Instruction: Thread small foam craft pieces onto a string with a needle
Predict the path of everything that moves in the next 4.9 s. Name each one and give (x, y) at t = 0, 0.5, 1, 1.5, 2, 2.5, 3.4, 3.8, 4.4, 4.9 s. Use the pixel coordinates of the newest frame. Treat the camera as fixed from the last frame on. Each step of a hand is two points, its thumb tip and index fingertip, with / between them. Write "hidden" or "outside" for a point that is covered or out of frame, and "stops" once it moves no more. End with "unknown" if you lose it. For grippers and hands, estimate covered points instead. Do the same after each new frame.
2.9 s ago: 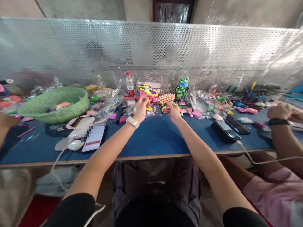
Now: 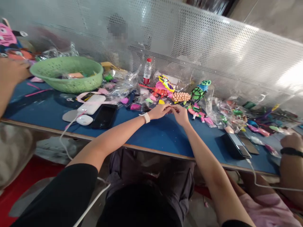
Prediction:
white earbud case: (84, 120) (84, 120) (84, 120) (85, 118) (92, 115) (104, 108) (109, 107) stops
left hand: (174, 108)/(171, 112) (173, 110)/(170, 114) (135, 114)/(139, 112) (83, 123)/(81, 117) (94, 118)/(91, 114) (108, 109)/(103, 108) (111, 115)/(109, 102) (168, 110)/(170, 110) (172, 105)/(171, 111) (171, 107)/(170, 109)
right hand: (169, 108)/(169, 109) (169, 107)/(169, 108) (169, 107)/(169, 108) (168, 107)/(169, 108) (168, 107)/(168, 109) (168, 108)/(168, 109) (169, 106)/(169, 107) (170, 104)/(169, 106) (174, 102)/(173, 104) (172, 104)/(171, 105)

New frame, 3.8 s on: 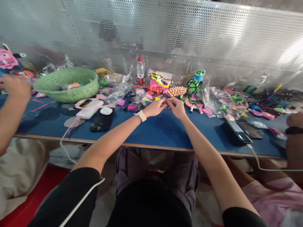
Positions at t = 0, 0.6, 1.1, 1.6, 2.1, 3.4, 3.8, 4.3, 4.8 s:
thin looped string with needle: (166, 103) (168, 105) (166, 107) (166, 109) (168, 109) (167, 103) (167, 103) (166, 103) (165, 106)

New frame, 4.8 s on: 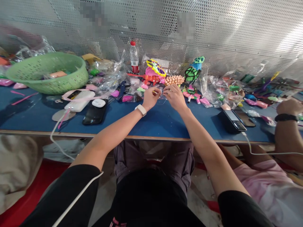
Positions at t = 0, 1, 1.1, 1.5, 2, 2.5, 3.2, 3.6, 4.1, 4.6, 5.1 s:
right hand: (162, 94)/(160, 97) (163, 90)/(163, 94) (163, 91)/(163, 94) (161, 93)/(162, 93) (161, 92)/(164, 92) (164, 94)/(162, 96) (160, 93)/(165, 95) stops

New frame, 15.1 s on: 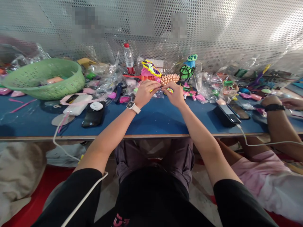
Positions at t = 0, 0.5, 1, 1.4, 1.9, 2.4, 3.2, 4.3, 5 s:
thin looped string with needle: (161, 91) (161, 90) (161, 86) (160, 90) (161, 88) (152, 85) hidden hidden hidden
multicolored foam sun with yellow spikes: (151, 69) (151, 69) (151, 69) (151, 69) (152, 67) (152, 68) (151, 66) (161, 55) (157, 60)
left hand: (161, 88)/(161, 87) (162, 87)/(160, 88) (160, 87)/(158, 93) (161, 85)/(161, 97) (161, 84)/(161, 95) (154, 74)/(152, 85) (148, 76)/(150, 78) (144, 76)/(146, 79) (147, 75)/(147, 78)
right hand: (161, 89)/(162, 92) (161, 88)/(162, 91) (168, 76)/(162, 80) (155, 80)/(153, 69) (156, 71)/(154, 68) (156, 72)/(153, 66) (154, 70)/(153, 68) (162, 56)/(164, 58) (158, 60)/(162, 60)

